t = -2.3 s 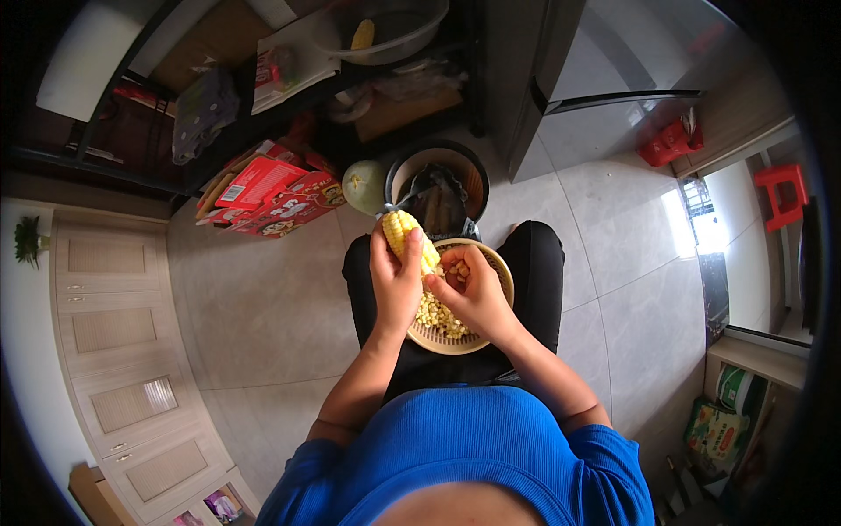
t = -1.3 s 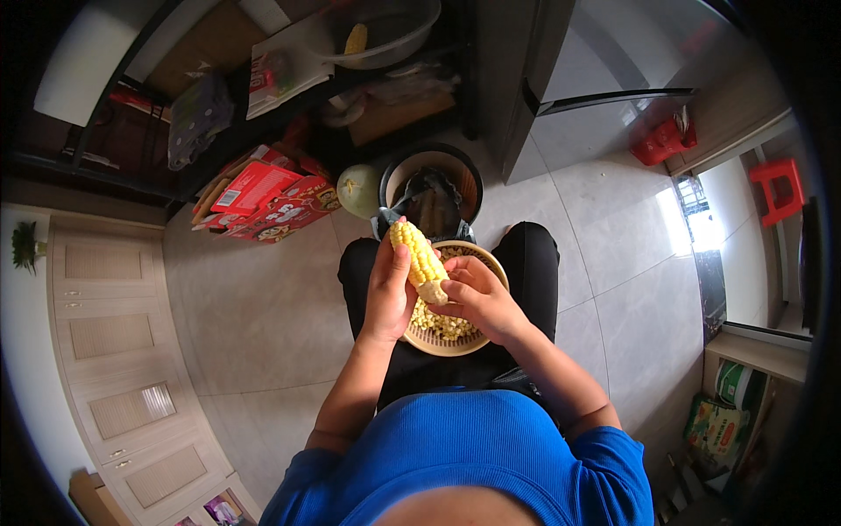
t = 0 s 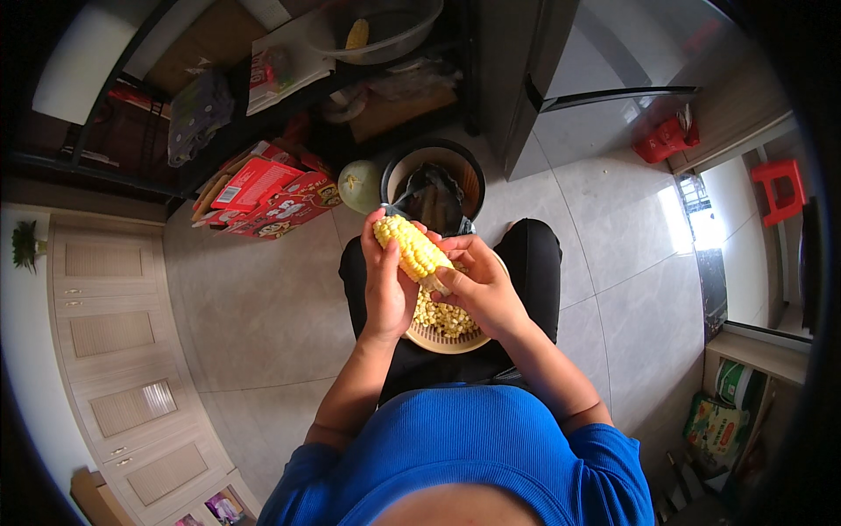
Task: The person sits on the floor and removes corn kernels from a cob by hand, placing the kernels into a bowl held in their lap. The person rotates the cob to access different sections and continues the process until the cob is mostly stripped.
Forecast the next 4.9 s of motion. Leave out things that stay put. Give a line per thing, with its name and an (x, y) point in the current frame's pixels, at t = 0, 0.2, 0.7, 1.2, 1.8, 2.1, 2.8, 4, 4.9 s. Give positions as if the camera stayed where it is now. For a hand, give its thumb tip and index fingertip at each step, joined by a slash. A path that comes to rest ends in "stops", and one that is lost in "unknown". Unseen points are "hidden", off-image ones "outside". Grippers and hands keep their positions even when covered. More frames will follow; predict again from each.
yellow corn cob: (414, 252) (408, 249) (401, 249) (374, 244) (441, 274) stops
left hand: (387, 241)/(387, 208) (402, 242)/(384, 214) (392, 240)/(380, 220) (357, 230)/(347, 220) (444, 286)/(436, 249) (458, 293)/(441, 247) (462, 293)/(444, 246) stops
right hand: (441, 269)/(440, 248) (436, 273)/(437, 249) (436, 277)/(444, 260) (459, 300)/(458, 286) (467, 268)/(459, 237) (468, 285)/(467, 275) (471, 280)/(470, 268) (473, 276)/(476, 264) (488, 263)/(483, 251)

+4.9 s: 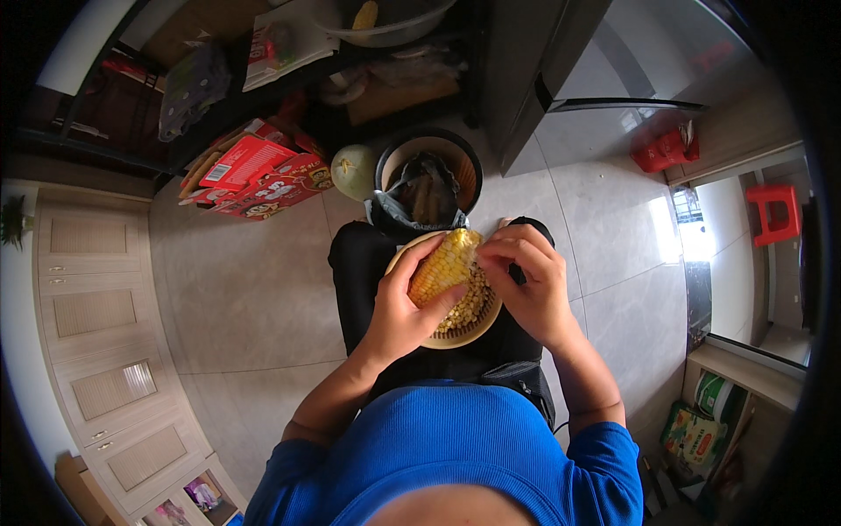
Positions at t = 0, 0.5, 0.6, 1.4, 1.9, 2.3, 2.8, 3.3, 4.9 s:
yellow corn cob: (444, 268) (453, 277) (449, 277) (427, 264) (401, 261) (399, 263) (408, 267) (410, 270) (412, 261)
left hand: (463, 289)/(444, 239) (443, 272)/(459, 248) (429, 261)/(460, 251) (390, 255)/(416, 250) (413, 239)/(402, 235) (407, 238)/(398, 240) (409, 242)/(405, 239) (403, 236)/(411, 247) (423, 232)/(422, 238)
right hand: (488, 262)/(485, 250) (493, 257)/(487, 235) (487, 266)/(483, 232) (460, 289)/(461, 255) (424, 287)/(430, 281) (426, 283)/(433, 283) (448, 266)/(436, 275) (452, 290)/(441, 290) (444, 296)/(440, 285)

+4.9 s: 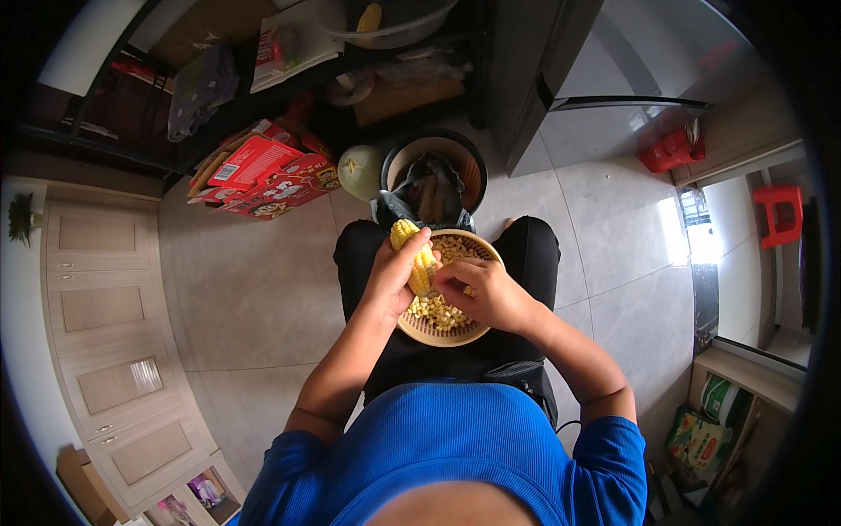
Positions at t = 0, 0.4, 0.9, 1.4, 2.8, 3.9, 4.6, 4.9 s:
yellow corn cob: (414, 258) (411, 254) (415, 251) (404, 248) (406, 248) (412, 253) (398, 247) (404, 247)
left hand: (425, 230)/(424, 235) (408, 221)/(416, 220) (408, 231)/(413, 223) (396, 235)/(393, 227) (398, 228)/(399, 228) (407, 225)/(414, 228) (391, 217)/(395, 220) (408, 222)/(401, 222)
right hand: (445, 293)/(441, 282) (455, 286)/(450, 288) (439, 263)/(430, 249) (440, 256)/(428, 243) (432, 268)/(434, 238) (439, 281)/(446, 265) (461, 268)/(454, 259) (433, 275)/(439, 264)

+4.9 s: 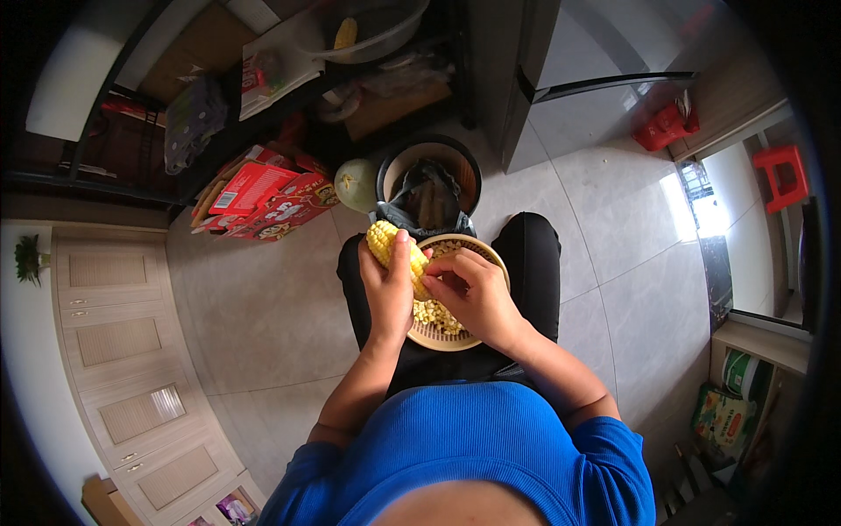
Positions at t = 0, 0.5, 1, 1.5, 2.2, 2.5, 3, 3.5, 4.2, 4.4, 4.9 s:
yellow corn cob: (399, 258) (408, 263) (405, 262) (405, 264) (405, 263) (406, 260) (407, 261) (404, 261) (378, 269) (378, 277) (381, 256)
left hand: (401, 233)/(395, 233) (405, 236)/(406, 236) (398, 242)/(402, 230) (400, 245)/(401, 240) (399, 239)/(404, 239) (399, 241)/(403, 242) (407, 242)/(401, 236) (400, 238)/(400, 238) (363, 240)/(369, 240) (364, 250)/(373, 251) (354, 245)/(371, 234)
right hand: (430, 282)/(435, 271) (435, 283)/(439, 270) (438, 285)/(434, 273) (433, 278)/(431, 271) (429, 286)/(435, 269) (425, 289)/(436, 265) (430, 288)/(434, 266) (434, 301)/(441, 277) (453, 311)/(451, 303) (448, 304)/(445, 298) (429, 204)/(428, 199)

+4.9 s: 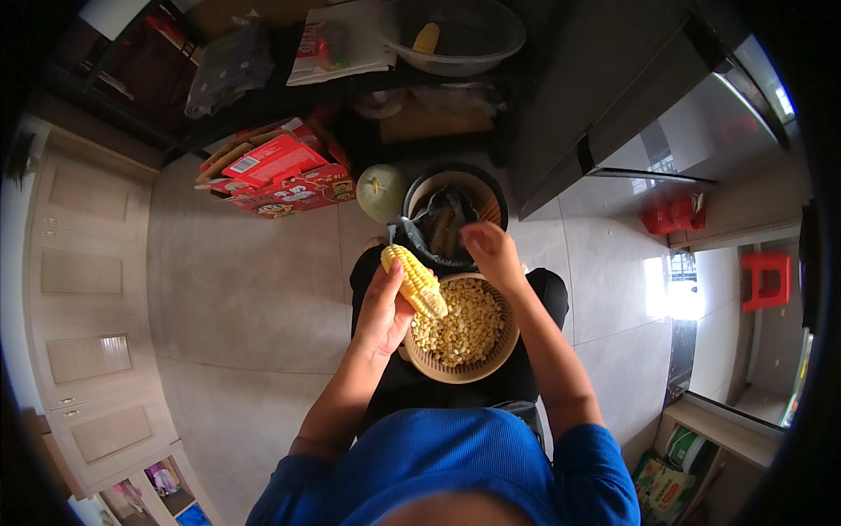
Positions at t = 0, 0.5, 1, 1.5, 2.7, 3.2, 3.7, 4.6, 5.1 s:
yellow corn cob: (415, 281) (478, 300) (486, 306) (487, 311) (466, 307) (448, 302) (461, 315) (467, 305) (461, 303)
left hand: (392, 263)/(409, 255) (485, 331)/(480, 285) (493, 328)/(485, 282) (495, 331)/(484, 282) (474, 326)/(458, 282) (462, 321)/(443, 280) (467, 335)/(458, 289) (454, 320)/(460, 279) (474, 322)/(459, 276)
right hand: (465, 239)/(464, 233) (483, 302)/(490, 263) (491, 305)/(501, 271) (498, 298)/(503, 272) (486, 315)/(486, 301) (483, 333)/(481, 319) (473, 305)/(480, 280) (483, 300)/(485, 299) (490, 311)/(488, 298)

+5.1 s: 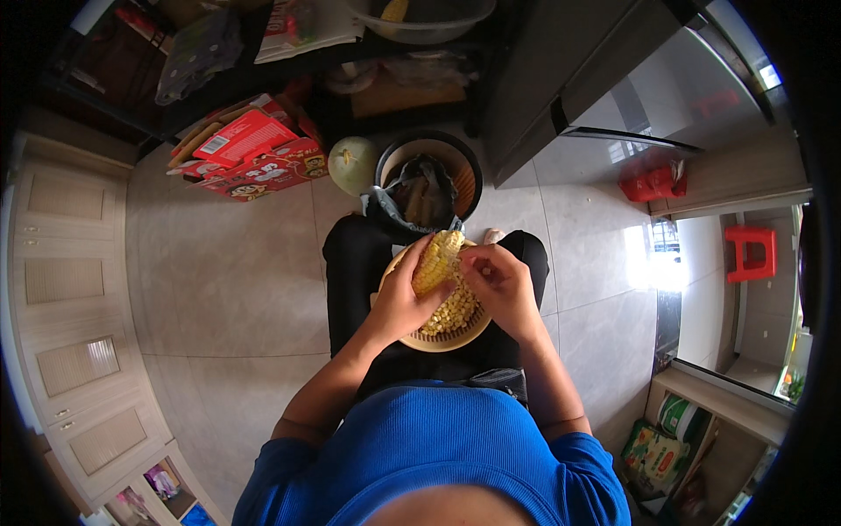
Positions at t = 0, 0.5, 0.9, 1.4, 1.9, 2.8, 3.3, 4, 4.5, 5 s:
yellow corn cob: (436, 264) (443, 268) (439, 279) (443, 279) (442, 282) (446, 270) (418, 274) (432, 287) (435, 288) (430, 271)
left hand: (451, 283)/(434, 237) (448, 280)/(442, 245) (443, 281)/(443, 256) (448, 284)/(449, 256) (457, 292)/(452, 255) (460, 288)/(450, 241) (398, 258)/(429, 242) (416, 271)/(436, 269) (417, 266)/(444, 268) (426, 269)/(430, 249)
right hand: (467, 271)/(464, 257) (462, 278)/(453, 264) (461, 284)/(452, 267) (467, 284)/(457, 267) (469, 291)/(459, 270) (487, 270)/(483, 263) (462, 278)/(453, 253) (446, 272)/(448, 233) (460, 258)/(458, 238) (448, 280)/(447, 266)

